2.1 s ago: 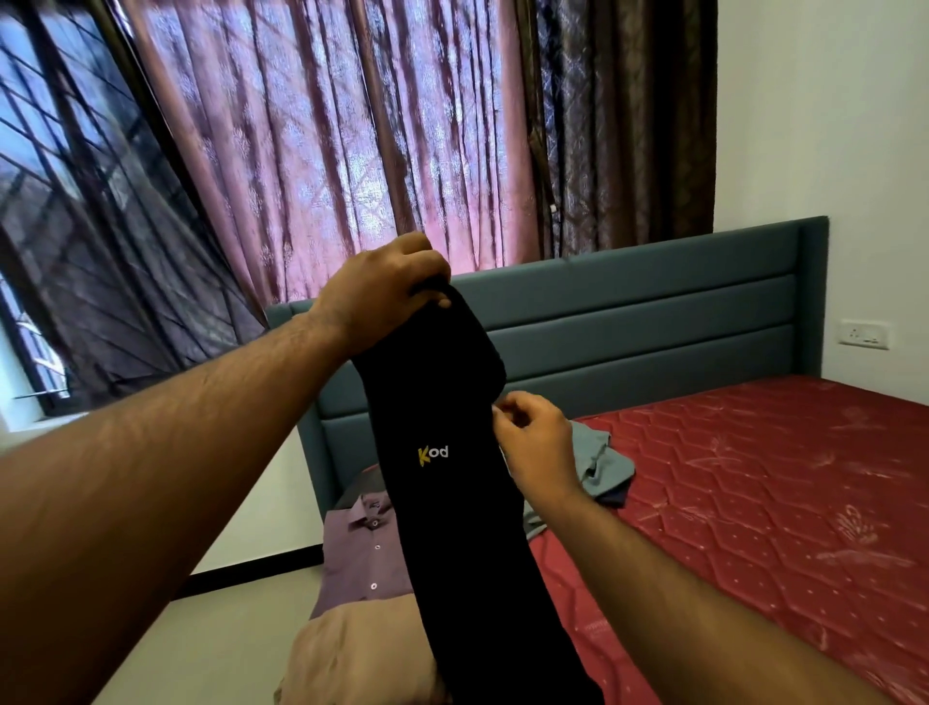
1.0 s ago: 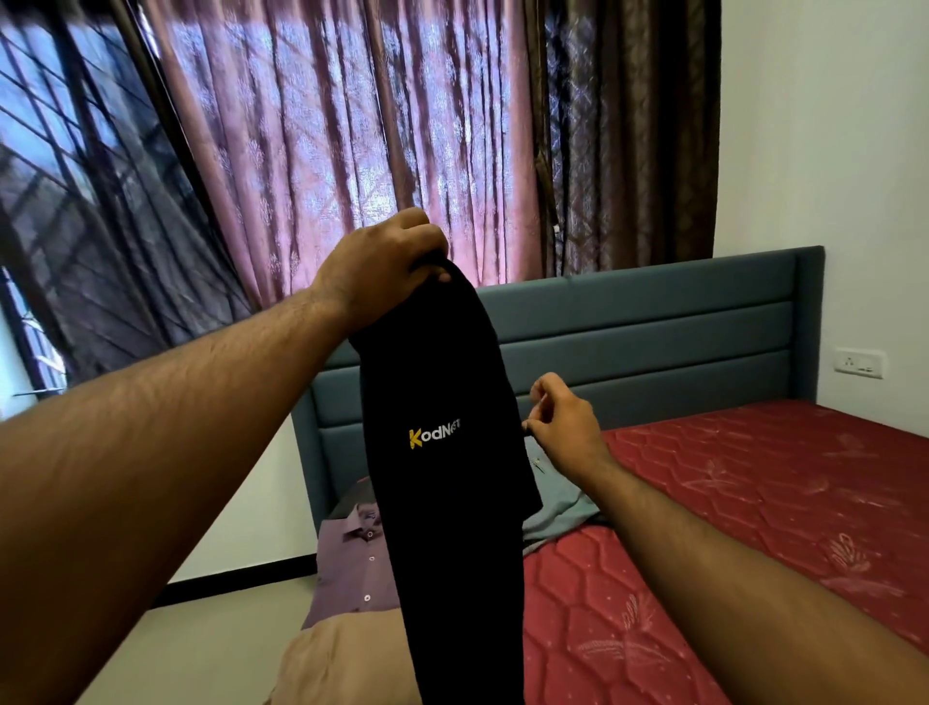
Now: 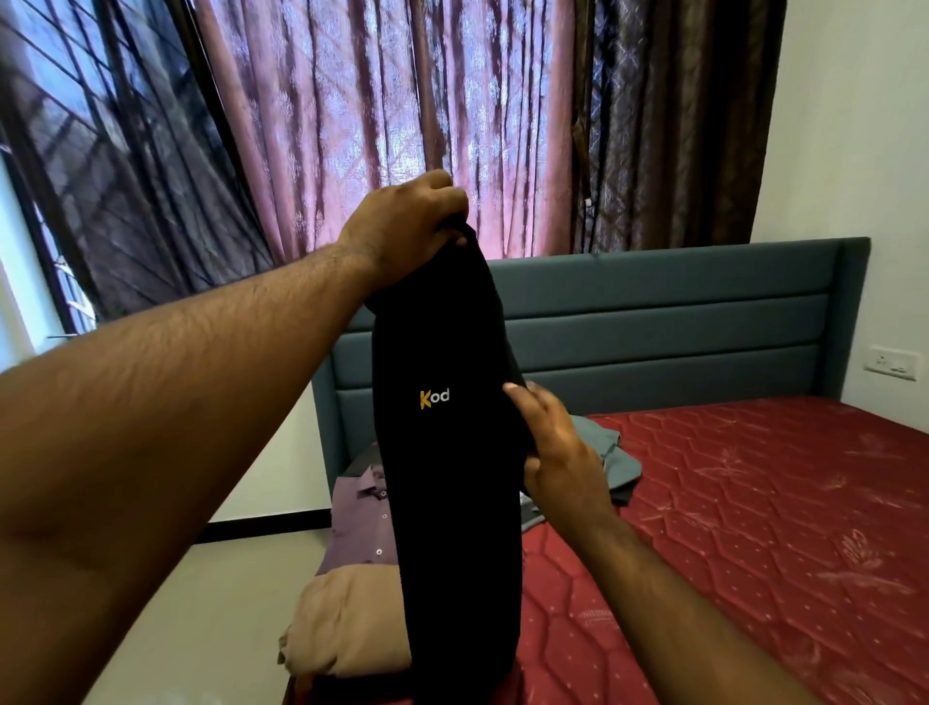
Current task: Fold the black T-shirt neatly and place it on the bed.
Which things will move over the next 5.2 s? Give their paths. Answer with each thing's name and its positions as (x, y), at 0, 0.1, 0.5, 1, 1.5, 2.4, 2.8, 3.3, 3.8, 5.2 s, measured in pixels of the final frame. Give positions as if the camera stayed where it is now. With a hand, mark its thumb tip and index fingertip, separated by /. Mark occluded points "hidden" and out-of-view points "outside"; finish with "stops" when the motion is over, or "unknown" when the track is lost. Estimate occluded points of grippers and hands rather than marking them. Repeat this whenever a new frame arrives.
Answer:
black KodNest T-shirt: (450, 458) (452, 458) (449, 459) (458, 450) (538, 407) (529, 405) (542, 295) (545, 631) (533, 667) outside
left hand: (465, 228)/(454, 215) (467, 227)/(456, 212) (462, 223)/(449, 209) (427, 259)/(404, 230) (411, 206)/(394, 183) (461, 265)/(470, 262) (474, 148)/(465, 151) outside outside (475, 598)/(464, 592)
right hand: (529, 440)/(505, 393) (529, 438)/(500, 400) (477, 427)/(478, 412) (588, 354)/(602, 366) (667, 235)/(631, 200) (697, 337)/(686, 320) (687, 194)/(679, 191) (718, 703)/(697, 698) outside (605, 627)/(590, 636)

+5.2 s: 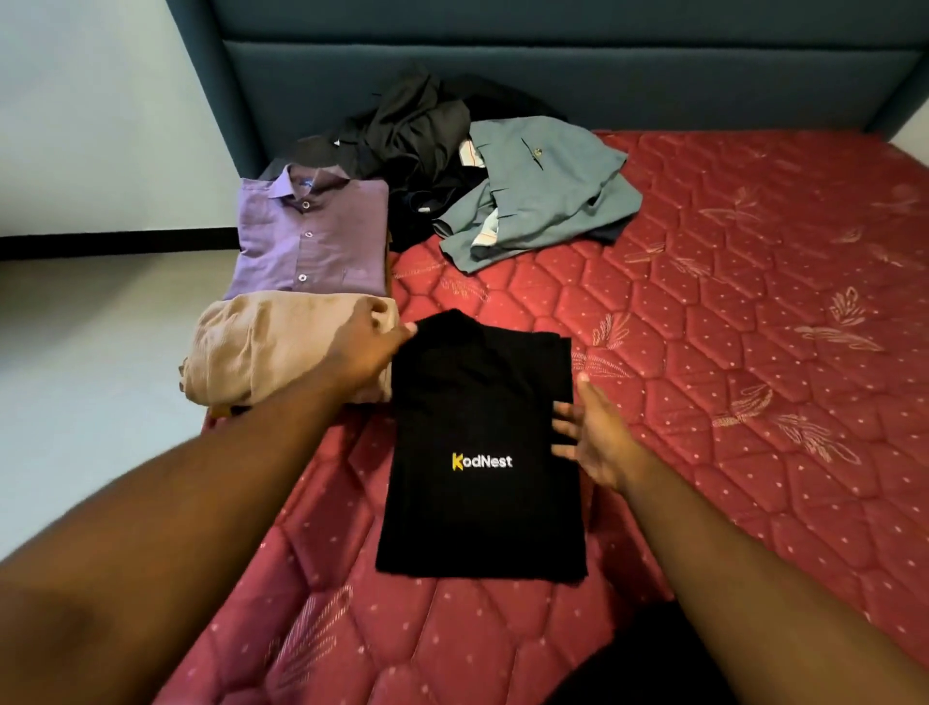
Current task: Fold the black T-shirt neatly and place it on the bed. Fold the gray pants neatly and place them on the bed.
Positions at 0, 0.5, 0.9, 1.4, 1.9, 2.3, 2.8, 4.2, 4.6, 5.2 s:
black KodNest T-shirt: (482, 448) (486, 441) (483, 513) (482, 490) (298, 332) stops
gray pants: (406, 128) (406, 128) (406, 128) (406, 128) (406, 128) (406, 128) (406, 128) (618, 241) (671, 331) (466, 562)
black pants: (424, 201) (424, 201) (424, 201) (424, 201) (424, 201) (424, 201) (424, 201) (568, 338) (654, 462) (644, 436)
light teal pants: (540, 186) (540, 186) (540, 186) (540, 186) (540, 186) (540, 186) (540, 186) (734, 269) (836, 304) (812, 300)
charcoal trousers with metal clasps: (501, 99) (501, 99) (501, 99) (501, 99) (501, 99) (501, 99) (501, 99) (572, 185) (748, 288) (689, 308)
navy blue garment: (610, 231) (610, 231) (610, 231) (610, 231) (610, 231) (610, 231) (610, 231) (735, 326) (724, 375) (700, 474)
left hand: (420, 340)/(407, 330) (403, 537)/(435, 499) (408, 517)/(408, 518) (437, 462)/(401, 464) (234, 315)/(180, 258) (301, 340)/(290, 308) (386, 246)/(370, 197) (717, 328)/(743, 303) (633, 417)/(620, 426) (419, 537)/(398, 515)
right hand: (573, 375)/(552, 380) (554, 543)/(517, 495) (562, 518)/(554, 505) (516, 471)/(531, 456) (344, 316)/(385, 262) (308, 353)/(312, 315) (420, 276)/(422, 241) (683, 336)/(699, 326) (686, 449)/(697, 426) (501, 650)/(470, 635)

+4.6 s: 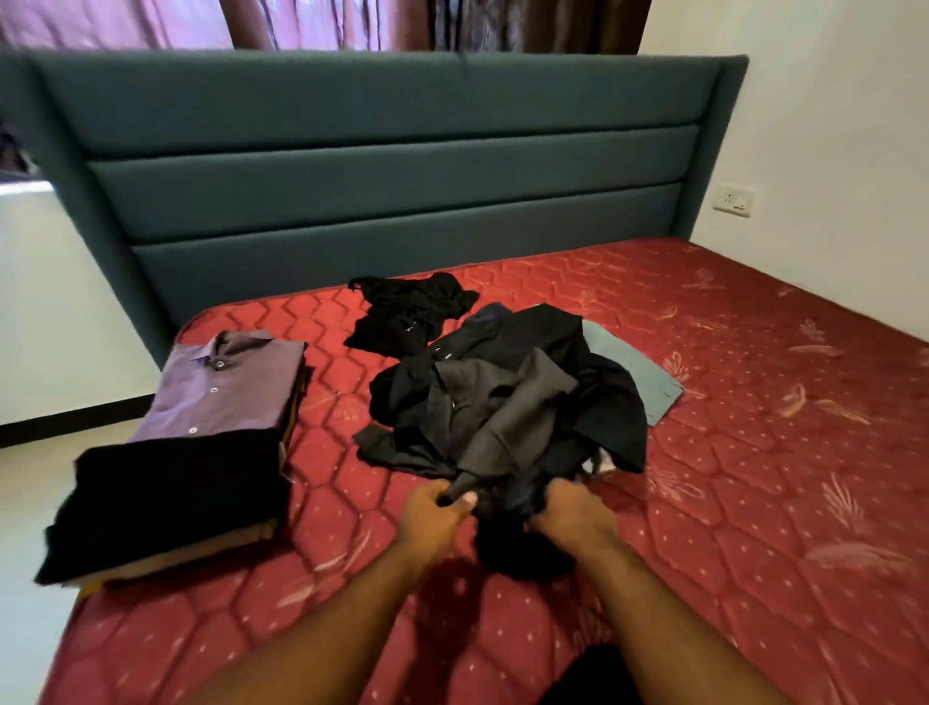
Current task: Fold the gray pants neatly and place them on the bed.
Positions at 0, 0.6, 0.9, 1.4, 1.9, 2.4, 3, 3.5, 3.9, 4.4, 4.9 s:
gray pants: (486, 419) (339, 670) (332, 701) outside outside outside (308, 539) (343, 570) stops
black pants: (520, 538) (496, 531) stops
light teal pants: (636, 371) (610, 376) stops
charcoal trousers with metal clasps: (566, 371) (513, 404) stops
navy blue garment: (560, 446) (542, 543) stops
left hand: (478, 498)/(464, 509) (284, 672)/(270, 655) outside (288, 629)/(295, 549) (290, 671)/(287, 660) outside (116, 477)/(105, 450) outside outside outside outside
right hand: (528, 518)/(540, 495) outside outside/(395, 690) (361, 647)/(396, 565) (328, 644)/(324, 628) (362, 670)/(365, 625) (353, 311)/(355, 311) (405, 703)/(404, 641) outside/(423, 663) (460, 684)/(441, 654) (426, 650)/(421, 643)

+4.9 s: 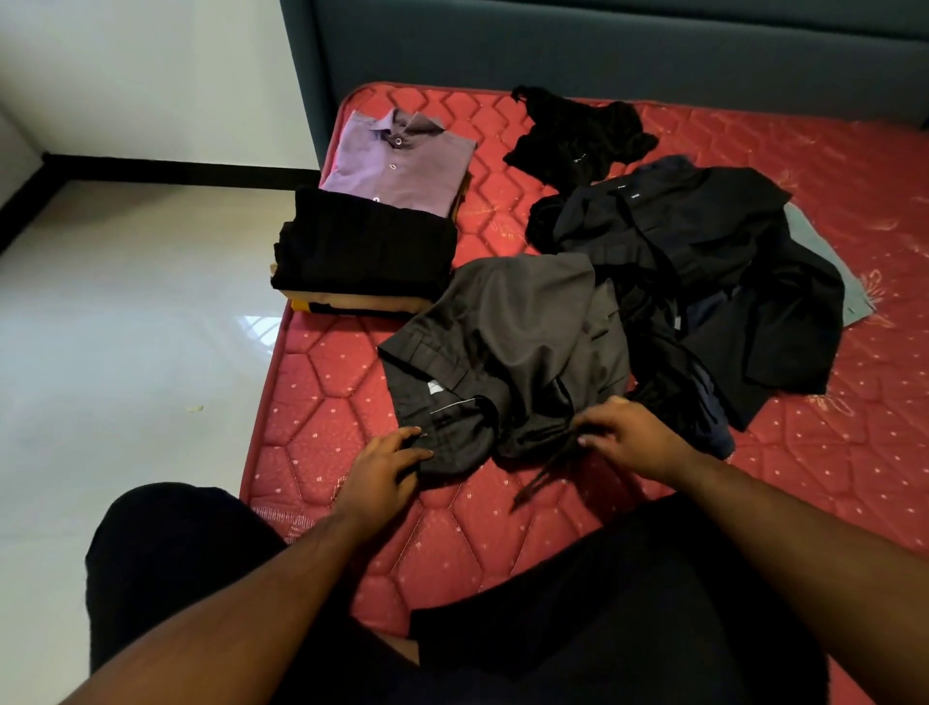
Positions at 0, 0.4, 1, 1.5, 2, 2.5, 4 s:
gray pants: (511, 356) (513, 315) (519, 325) (554, 234) (643, 61) hidden (501, 408)
left hand: (415, 474)/(430, 454) (441, 378)/(448, 350) (472, 246)/(443, 267) (457, 186)/(454, 134) outside unknown
right hand: (579, 432)/(571, 428) (451, 332)/(442, 313) (506, 223)/(493, 189) (604, 14)/outside outside unknown

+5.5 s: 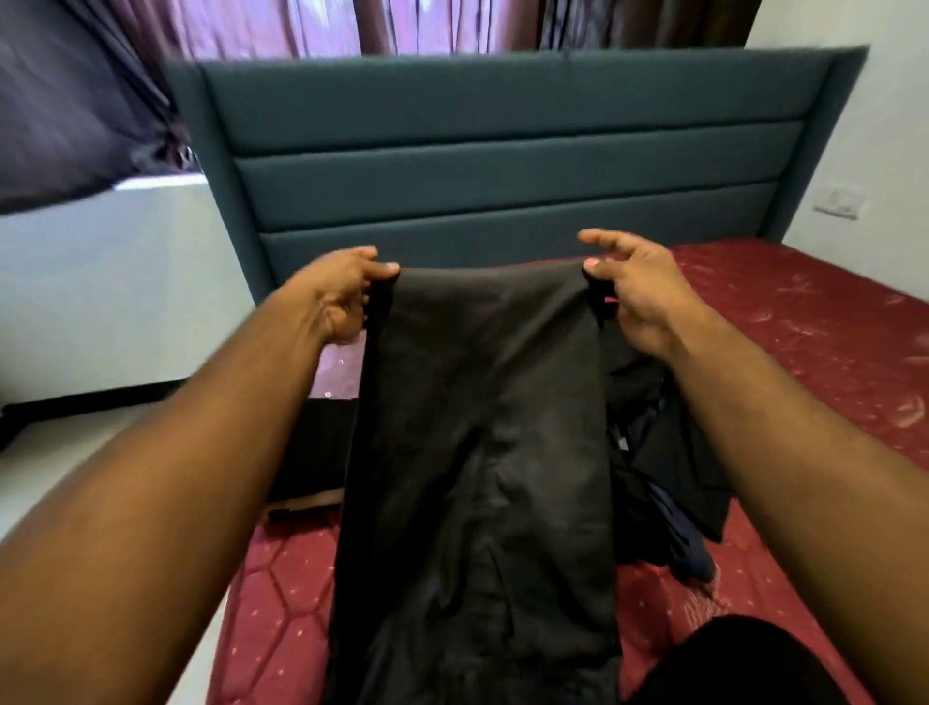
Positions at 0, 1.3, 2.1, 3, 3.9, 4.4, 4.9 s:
gray pants: (482, 487) (503, 380) (493, 560) (503, 588) (338, 606) (342, 615) (331, 617)
left hand: (399, 274)/(388, 247) (402, 175)/(392, 150) (426, 696)/(430, 679) (420, 495)/(404, 501) (251, 575)/(224, 562) (240, 642)/(194, 618) (218, 704)/outside
right hand: (582, 269)/(575, 236) (664, 123)/(634, 102) (665, 637)/(660, 633) (550, 462)/(554, 449) (414, 545)/(434, 514) (434, 586)/(451, 586) (425, 693)/(413, 638)

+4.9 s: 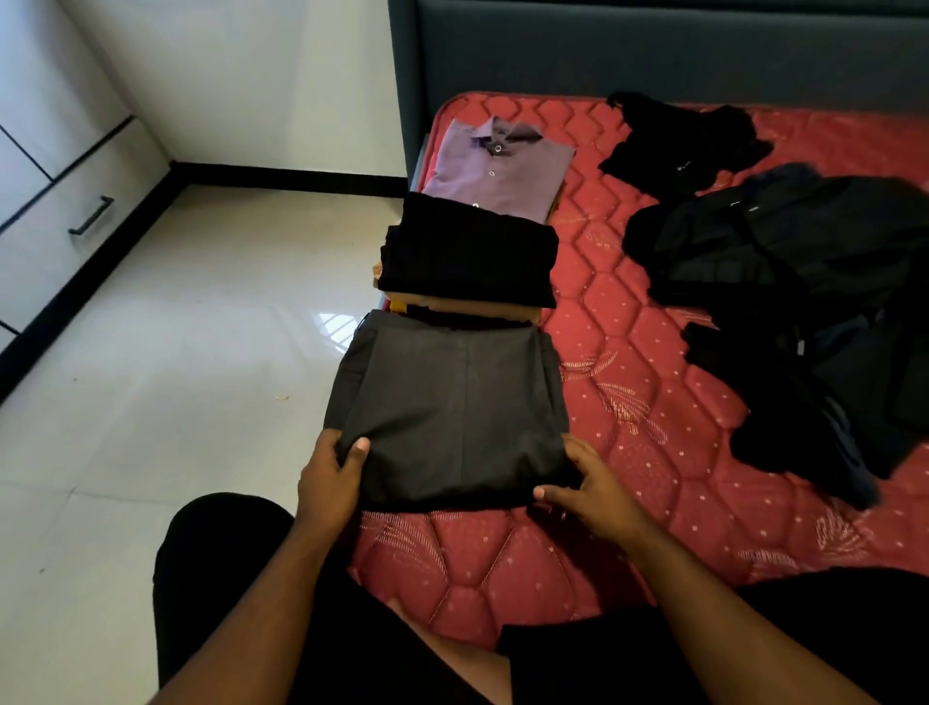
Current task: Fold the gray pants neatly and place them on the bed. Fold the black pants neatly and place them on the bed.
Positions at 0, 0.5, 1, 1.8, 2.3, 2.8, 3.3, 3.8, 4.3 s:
gray pants: (450, 411) (451, 412) (448, 413) (415, 400) stops
black pants: (777, 414) (777, 414) (777, 414) (777, 414) (774, 377) (690, 445) (664, 461) (649, 520) (723, 477)
left hand: (366, 440)/(355, 445) (393, 454)/(362, 418) (490, 459)/(481, 415) (637, 425)/(634, 374) (707, 399)/(728, 386) (634, 465)/(656, 429) (632, 467)/(643, 472) (635, 450)/(678, 450) (702, 378)/(682, 399)
right hand: (537, 494)/(535, 450) (528, 487)/(529, 472) (564, 458)/(575, 461) (723, 411)/(735, 388) (744, 434)/(743, 445) (701, 492)/(686, 453) (690, 436)/(737, 392) (701, 514)/(689, 489) (786, 417)/(762, 346)

